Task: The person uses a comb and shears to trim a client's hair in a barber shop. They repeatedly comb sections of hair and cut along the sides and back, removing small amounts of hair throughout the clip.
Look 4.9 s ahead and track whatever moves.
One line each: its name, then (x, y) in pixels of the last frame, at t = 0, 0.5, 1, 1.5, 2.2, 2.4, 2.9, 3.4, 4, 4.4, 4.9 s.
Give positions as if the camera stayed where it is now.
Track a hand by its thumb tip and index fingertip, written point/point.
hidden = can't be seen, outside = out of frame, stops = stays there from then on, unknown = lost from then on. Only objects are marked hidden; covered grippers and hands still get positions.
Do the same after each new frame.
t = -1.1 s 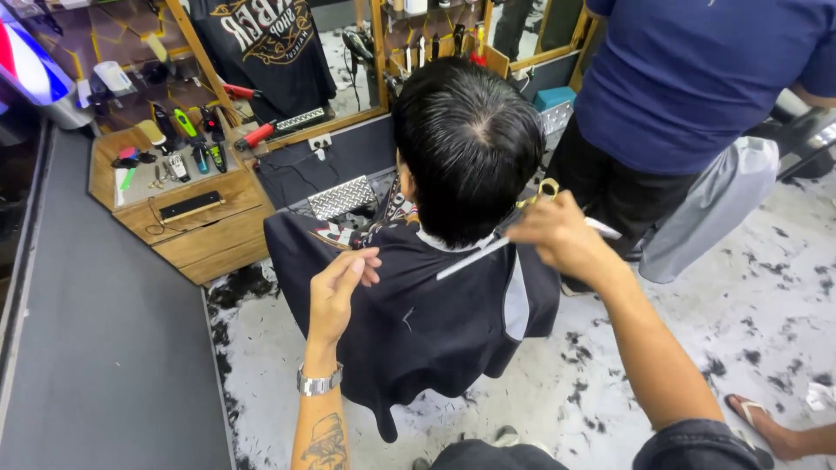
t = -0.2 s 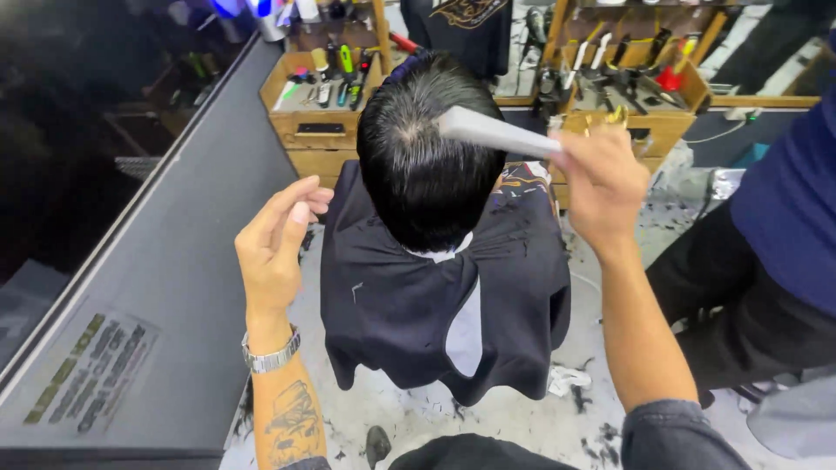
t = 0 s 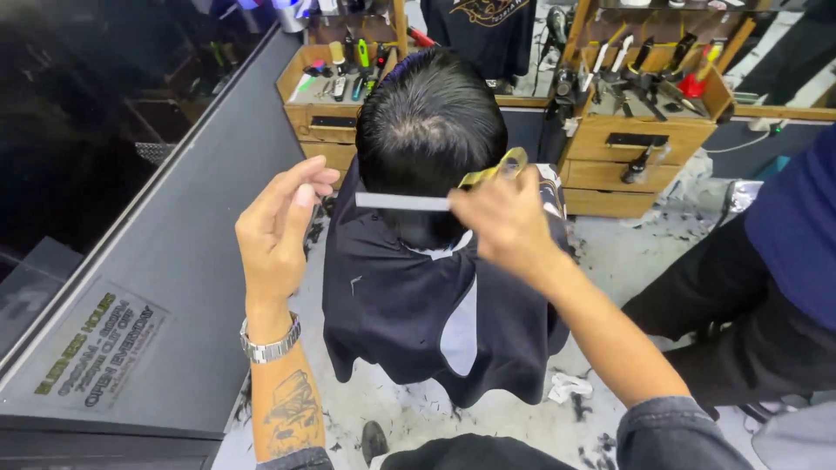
white barber comb: (408, 202) (488, 155) (440, 220) (479, 203) (467, 169) (483, 194) (493, 231) (435, 266) stops
gold-handled hair shears: (494, 171) (515, 158) (539, 143) (540, 122) (559, 91) (546, 116) (542, 153) (628, 187) (528, 253) (524, 255) (521, 257)
left hand: (307, 186)/(322, 158) (386, 152)/(400, 102) (364, 163)/(378, 116) (374, 229)/(399, 208) (452, 207)/(497, 209) (445, 229)/(484, 230) (438, 196)/(489, 196) (443, 214)/(480, 200) (449, 214)/(484, 203) stops
right hand: (481, 206)/(448, 199) (528, 178)/(526, 171) (526, 192)/(491, 201) (517, 167)/(510, 168) (519, 137)/(509, 137) (520, 163)/(514, 159) (524, 198)/(515, 191) (621, 197)/(630, 172) (557, 272)/(534, 248) (552, 277)/(532, 255) (550, 279)/(530, 255)

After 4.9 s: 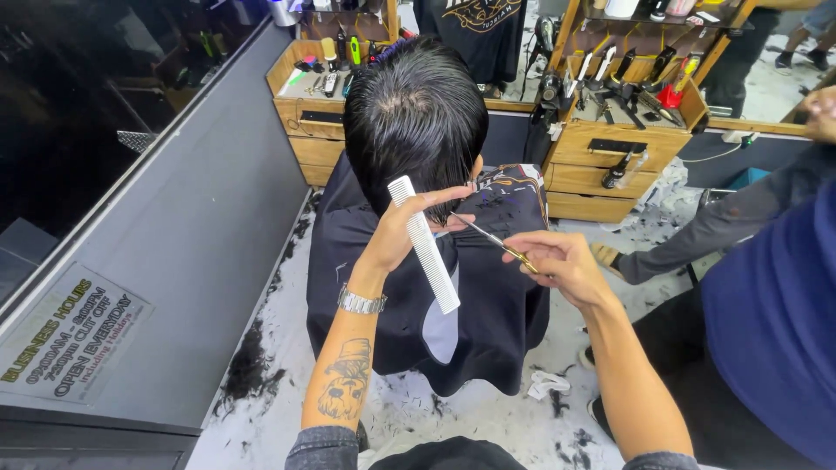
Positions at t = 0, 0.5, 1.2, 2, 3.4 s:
white barber comb: (425, 244) (422, 244) (440, 260) (434, 207) (397, 237)
gold-handled hair shears: (502, 244) (491, 246) (484, 248) (522, 162) hidden
left hand: (435, 195)/(468, 187) (430, 197)/(464, 187) (419, 215)/(472, 233) (261, 177)/(309, 182) (362, 194)/(386, 162)
right hand: (529, 265)/(511, 243) (517, 265)/(499, 242) (471, 280)/(461, 256) (508, 197)/(471, 195) (402, 225)/(404, 212)

